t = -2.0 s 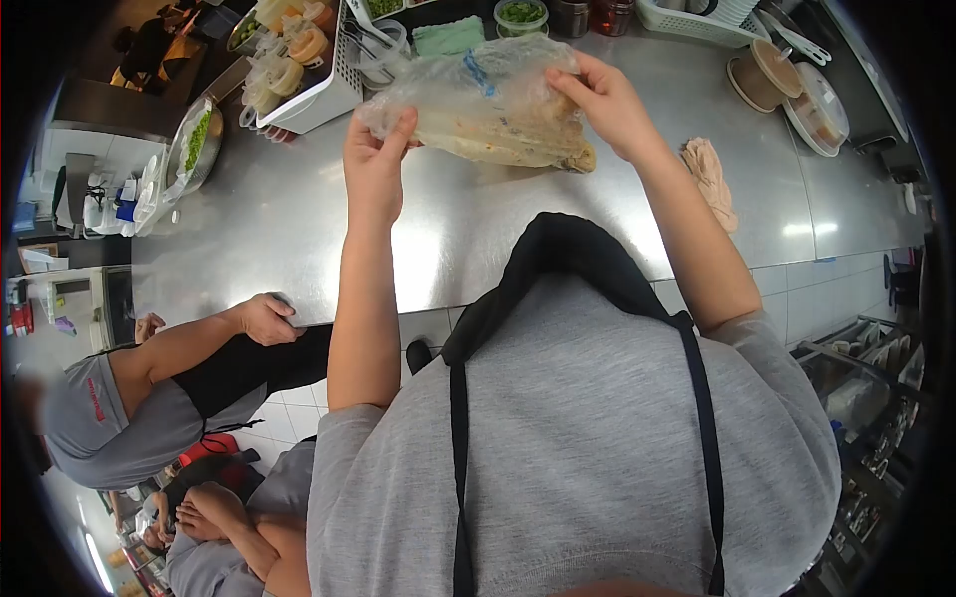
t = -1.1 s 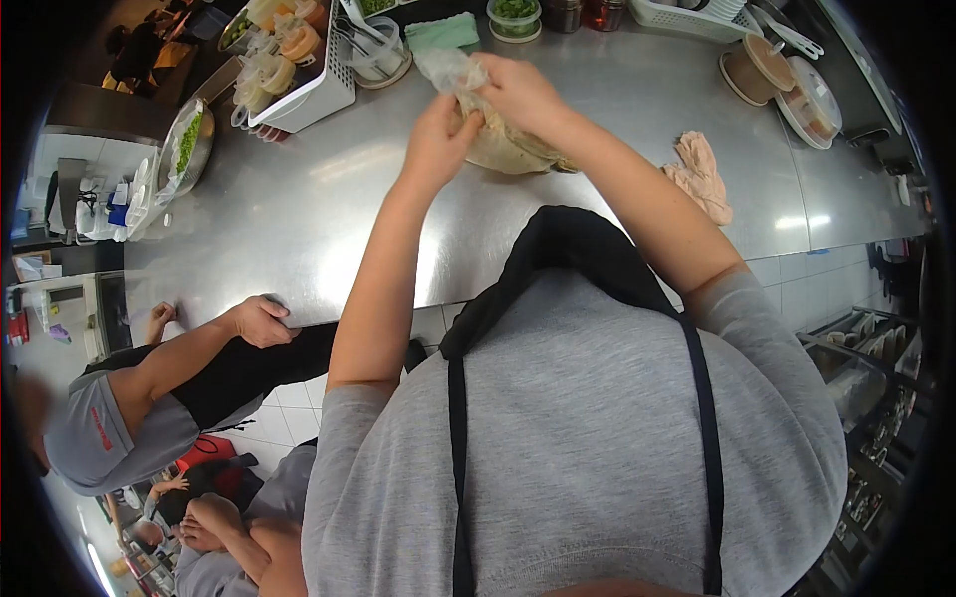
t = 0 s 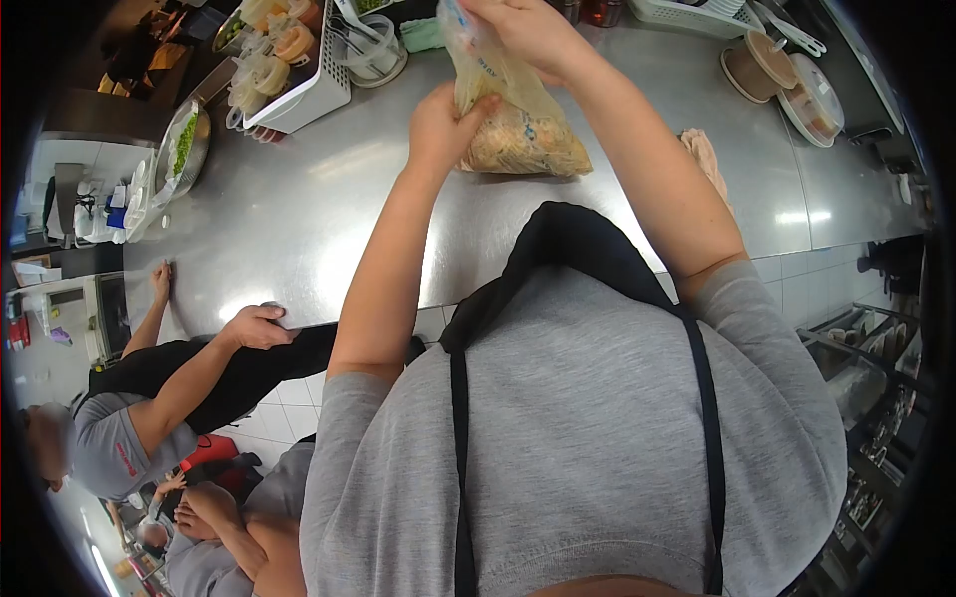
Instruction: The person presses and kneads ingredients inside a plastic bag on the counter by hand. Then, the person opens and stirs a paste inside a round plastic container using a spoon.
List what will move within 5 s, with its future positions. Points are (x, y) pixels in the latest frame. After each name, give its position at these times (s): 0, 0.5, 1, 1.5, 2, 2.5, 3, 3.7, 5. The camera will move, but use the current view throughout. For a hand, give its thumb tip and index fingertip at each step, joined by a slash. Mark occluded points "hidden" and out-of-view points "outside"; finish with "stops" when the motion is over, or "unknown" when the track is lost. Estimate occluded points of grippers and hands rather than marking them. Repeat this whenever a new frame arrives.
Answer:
clear plastic bag of food mixture: (512, 116) (493, 108) (493, 114) (477, 102) (470, 112) (469, 108) (471, 107) (481, 114) (492, 107)
left hand: (498, 104)/(477, 89) (489, 85)/(471, 91) (496, 172)/(464, 125) (480, 142)/(471, 100) (457, 149)/(440, 124) (461, 155)/(455, 135) (459, 171)/(450, 153) (468, 168)/(461, 152) (460, 90)/(428, 45)
right hand: (460, 6)/(440, 7) (506, 161)/(519, 84) (520, 154)/(523, 92) (498, 134)/(484, 100) (490, 136)/(483, 107) (497, 137)/(488, 117) (485, 154)/(478, 134) (532, 146)/(520, 121) (471, 40)/(470, 38)

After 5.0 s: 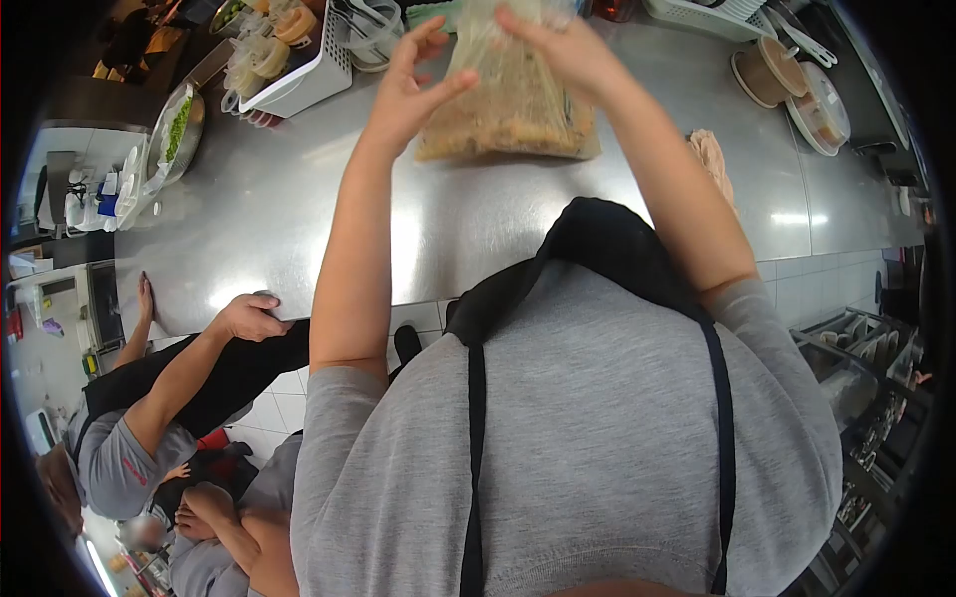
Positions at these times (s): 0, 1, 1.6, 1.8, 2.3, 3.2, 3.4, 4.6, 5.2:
clear plastic bag of food mixture: (508, 97) (538, 101) (529, 113) (525, 112) (504, 114) (517, 121) (520, 117) stops
left hand: (476, 77)/(442, 29) (510, 130)/(509, 108) (488, 131)/(482, 111) (487, 129)/(478, 111) (476, 138)/(475, 127) (474, 115)/(469, 104) (482, 61)/(483, 63) (520, 152)/(501, 79) (500, 144)/(457, 87)
right hand: (491, 26)/(487, 24) (555, 80)/(556, 65) (549, 87)/(558, 67) (544, 55)/(559, 56) (502, 130)/(490, 103) (525, 64)/(547, 37) (521, 60)/(545, 62) (545, 146)/(533, 85) (565, 157)/(578, 111)

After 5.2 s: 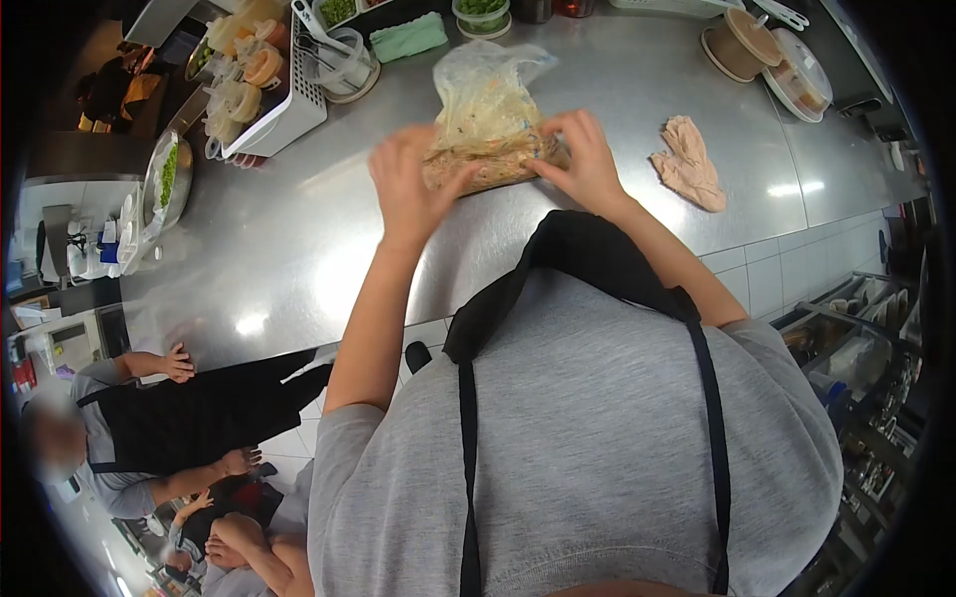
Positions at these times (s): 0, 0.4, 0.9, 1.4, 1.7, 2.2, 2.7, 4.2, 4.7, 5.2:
clear plastic bag of food mixture: (487, 127) (472, 122) (455, 103) (455, 97) (460, 97) (453, 108) (477, 127) (476, 170) (489, 175) (485, 168)
left hand: (468, 164)/(417, 116) (501, 189)/(495, 141) (493, 156)/(477, 104) (471, 133)/(459, 94) (459, 134)/(459, 106) (470, 152)/(461, 128) (477, 165)/(466, 118) (481, 188)/(467, 161) (490, 197)/(483, 158) (502, 184)/(496, 143)
right hand: (537, 166)/(543, 118) (527, 173)/(515, 121) (513, 129)/(493, 91) (513, 132)/(480, 84) (509, 142)/(480, 86) (512, 135)/(488, 108) (521, 171)/(514, 139) (497, 156)/(496, 120) (533, 187)/(527, 141) (531, 181)/(521, 137)

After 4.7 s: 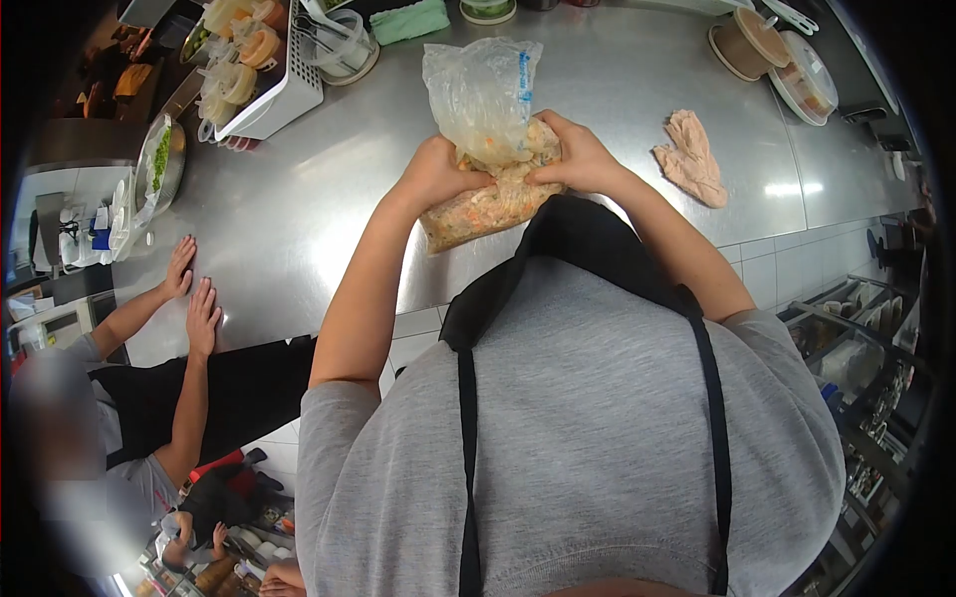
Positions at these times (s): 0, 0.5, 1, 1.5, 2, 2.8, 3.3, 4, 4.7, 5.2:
clear plastic bag of food mixture: (488, 161) (485, 154) (492, 143) (511, 145) (523, 144) (491, 127) (486, 83) (475, 95) (426, 109) (448, 98)
left hand: (489, 184)/(483, 144) (502, 171)/(497, 128) (500, 150)/(495, 112) (503, 160)/(497, 134) (512, 151)/(501, 135) (434, 67)/(447, 52) outside (431, 41)/(337, 5) (450, 148)/(437, 123) (443, 138)/(430, 122)
right hand: (534, 175)/(529, 128) (532, 169)/(523, 124) (538, 164)/(523, 105) (540, 160)/(522, 124) (531, 160)/(520, 131) (505, 111)/(491, 57) (527, 121)/(530, 79) (490, 64)/(472, 66) (485, 136)/(454, 96) (474, 133)/(453, 107)

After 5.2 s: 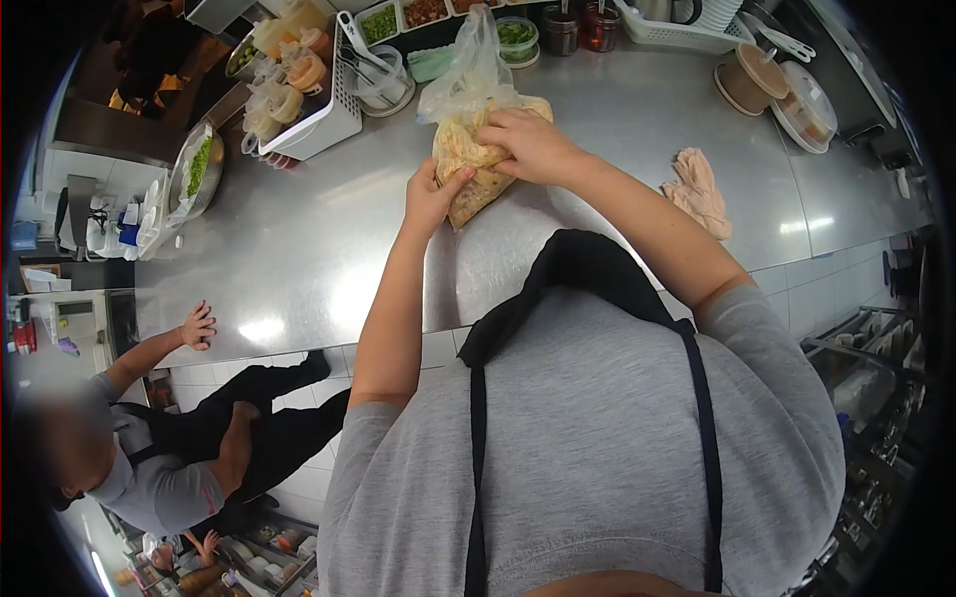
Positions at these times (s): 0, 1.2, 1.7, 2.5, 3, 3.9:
left hand: (472, 170)/(460, 156) (481, 162)/(457, 151) (483, 163)/(465, 152) (492, 150)/(461, 145) (490, 155)/(464, 140) (490, 175)/(465, 145)
right hand: (500, 167)/(482, 142) (501, 161)/(487, 121) (504, 159)/(489, 124) (507, 153)/(507, 126) (511, 144)/(501, 117) (506, 167)/(497, 126)

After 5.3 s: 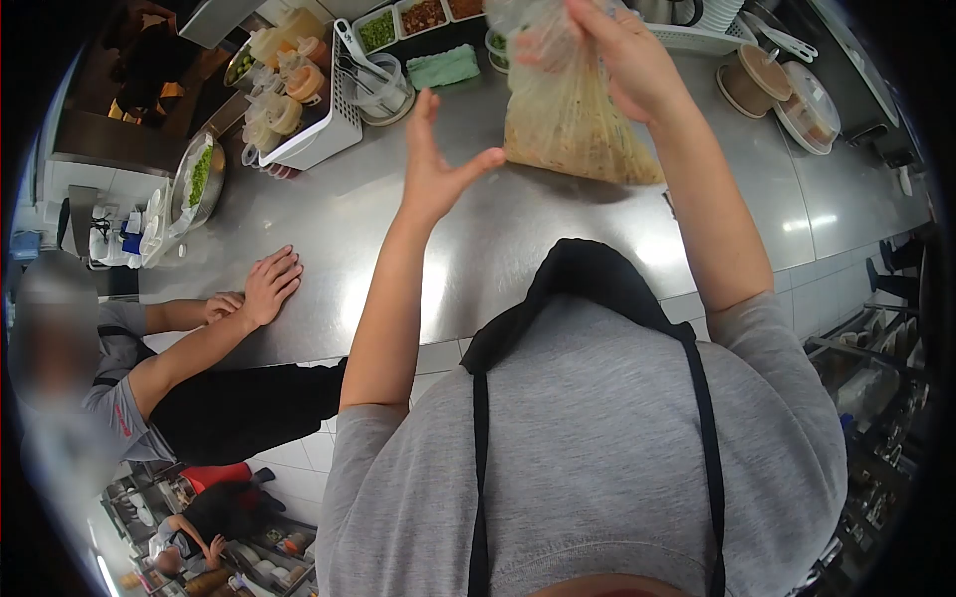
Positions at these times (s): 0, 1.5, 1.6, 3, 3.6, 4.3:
clear plastic bag of food mixture: (568, 107) (274, 415) (266, 426) (295, 277) (547, 181) (358, 254)
peach cleaning cloth: hidden (394, 260) (393, 311) (628, 221) (788, 205) (788, 205)
left hand: (496, 150)/(433, 93) (209, 440)/(231, 429) (211, 457)/(232, 446) (185, 274)/(207, 266) (452, 135)/(459, 132) (262, 292)/(258, 290)
right hand: outside/(551, 8) (400, 259)/(391, 249) (414, 289)/(396, 279) (610, 240)/(599, 215) (737, 127)/(742, 122) (778, 116)/(777, 115)

